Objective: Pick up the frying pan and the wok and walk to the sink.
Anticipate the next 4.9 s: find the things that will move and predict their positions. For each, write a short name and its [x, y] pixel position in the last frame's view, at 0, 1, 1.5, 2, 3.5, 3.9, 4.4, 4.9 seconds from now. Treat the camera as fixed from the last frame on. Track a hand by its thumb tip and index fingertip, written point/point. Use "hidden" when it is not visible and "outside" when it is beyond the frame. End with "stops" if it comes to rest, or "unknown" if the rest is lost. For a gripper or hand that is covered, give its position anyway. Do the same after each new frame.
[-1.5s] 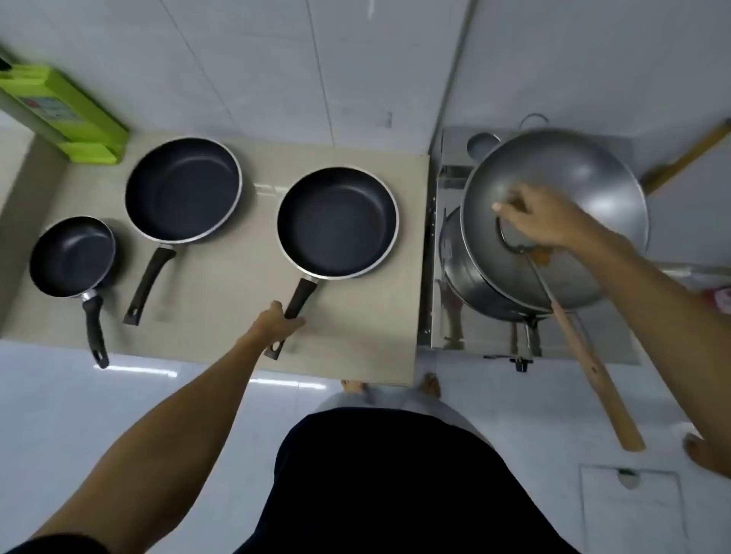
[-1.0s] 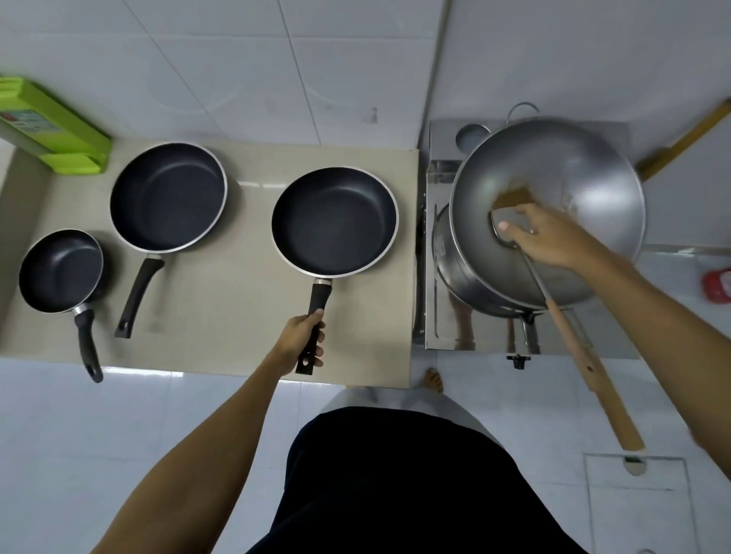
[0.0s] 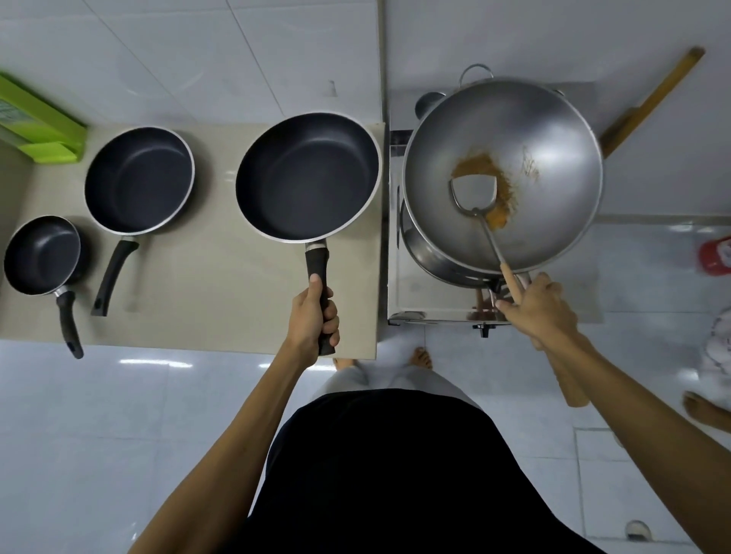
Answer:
large black frying pan: [308, 178] [327, 196] [316, 209] [318, 207] [293, 230] [176, 301] outside outside
steel wok with wooden handle: [503, 177] [503, 177] [504, 175] [506, 174] [498, 182] [448, 198] [257, 225] outside
metal spatula with wooden handle: [493, 243] [523, 254] [522, 254] [517, 249] [502, 256] [447, 289] [228, 359] outside
left hand: [316, 276]/[328, 300] [337, 292]/[350, 317] [333, 303]/[349, 325] [333, 304]/[349, 327] [312, 332]/[331, 355] [228, 396]/[255, 414] [30, 551]/[73, 553] outside
right hand: [498, 301]/[531, 289] [544, 319]/[532, 325] [540, 314]/[524, 325] [529, 308]/[506, 323] [518, 313]/[512, 339] [499, 331]/[480, 374] [319, 368]/[291, 433] [53, 371]/[81, 415]

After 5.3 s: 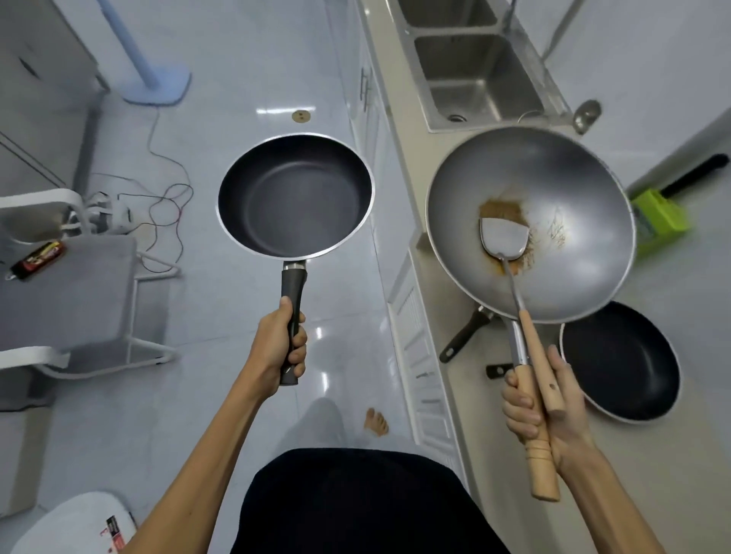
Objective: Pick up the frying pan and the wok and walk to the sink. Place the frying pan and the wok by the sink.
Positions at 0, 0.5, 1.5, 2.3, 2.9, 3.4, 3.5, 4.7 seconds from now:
large black frying pan: [296, 196] [263, 91] outside outside outside outside outside outside
steel wok with wooden handle: [531, 224] [448, 108] outside outside outside outside outside outside
metal spatula with wooden handle: [514, 288] [449, 182] [411, 26] outside outside outside outside outside
left hand: [287, 297]/[301, 323] [254, 178]/[264, 200] outside/[283, 5] outside outside outside outside outside
right hand: [543, 345]/[511, 385] [455, 201]/[432, 232] [408, 12]/[389, 29] outside outside outside outside outside

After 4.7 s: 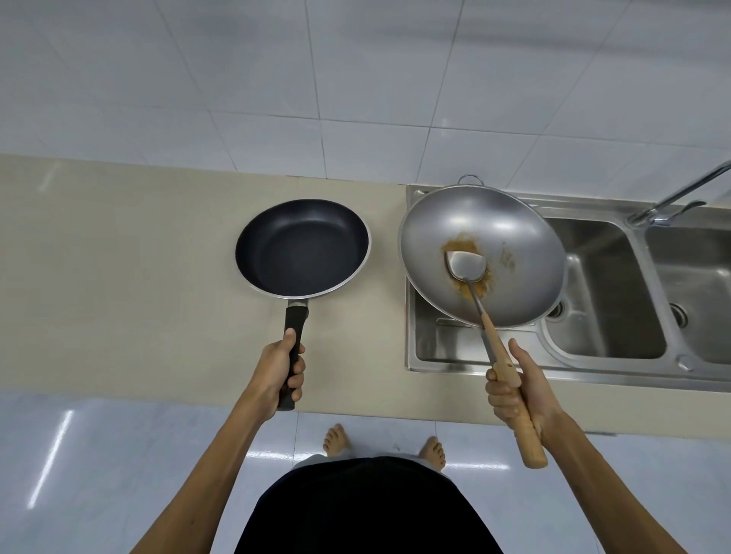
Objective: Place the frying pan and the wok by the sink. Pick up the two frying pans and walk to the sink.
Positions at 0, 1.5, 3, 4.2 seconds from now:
large black frying pan: [303, 249] [307, 253] [331, 273] hidden
left hand: [293, 330]/[301, 354] [310, 360]/[302, 363] [481, 318]/[461, 272] outside
right hand: [505, 343]/[495, 380] [462, 383]/[474, 382] [615, 382]/[624, 378] outside

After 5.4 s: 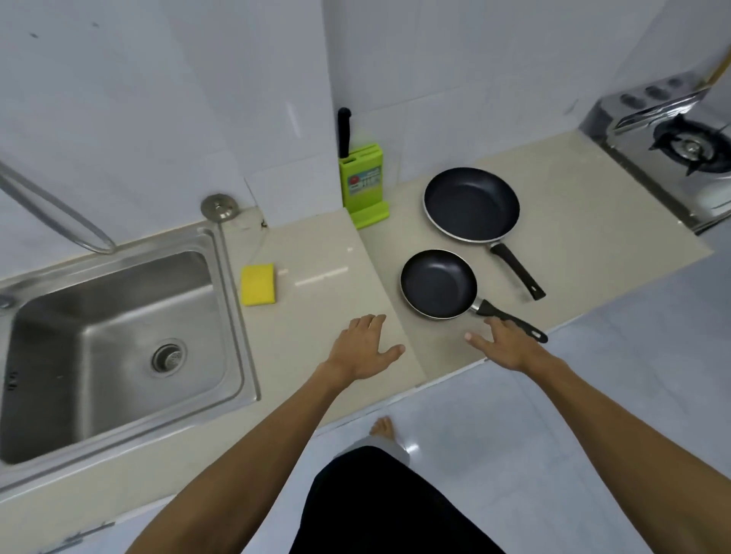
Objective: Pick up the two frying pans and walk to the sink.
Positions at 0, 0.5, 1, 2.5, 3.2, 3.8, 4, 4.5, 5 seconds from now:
small black frying pan: [439, 283] [439, 283] [439, 283] [438, 252] [325, 367] outside outside outside outside
large black frying pan: [472, 206] [472, 206] [472, 206] [493, 191] [399, 223] [212, 324] [135, 361] outside outside
left hand: [400, 346]/[379, 317] [445, 314]/[423, 306] [512, 319]/[494, 329] [502, 292]/[524, 302] [425, 401]/[442, 390] outside outside outside outside
right hand: [466, 334]/[488, 321] [492, 293]/[500, 283] [535, 266]/[535, 262] [547, 241]/[555, 259] [497, 270]/[512, 290] [323, 391]/[344, 415] [243, 421]/[270, 442] outside/[44, 512] outside

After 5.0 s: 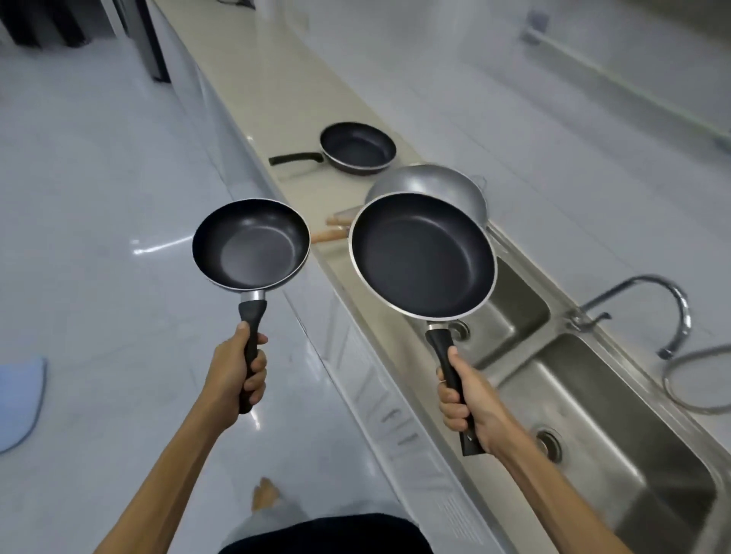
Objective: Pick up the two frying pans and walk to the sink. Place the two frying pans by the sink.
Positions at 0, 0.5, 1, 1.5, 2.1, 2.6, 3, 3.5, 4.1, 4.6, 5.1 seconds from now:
small black frying pan: [251, 244] [192, 151] [155, 78] [153, 35] [219, 30] [257, 32] [261, 33] [267, 41] [277, 50] [284, 58] [289, 63]
large black frying pan: [423, 256] [314, 156] [255, 78] [234, 49] [260, 46] [279, 47] [290, 52] [297, 58] stops
left hand: [246, 323]/[266, 343] [175, 200]/[193, 221] [144, 112]/[158, 129] [122, 52]/[128, 69] [182, 34]/[181, 48] [222, 30]/[216, 39] [226, 30]/[220, 38] [234, 38]/[227, 44] [246, 48]/[238, 52] [253, 57]/[244, 63] [258, 65]/[251, 72]
right hand: [449, 349]/[444, 379] [328, 224]/[324, 250] [268, 130]/[263, 147] [225, 92]/[215, 104] [240, 82]/[227, 89] [256, 80]/[243, 82] [268, 84]/[255, 84] [274, 90]/[262, 91] [273, 96]/[260, 100] stops

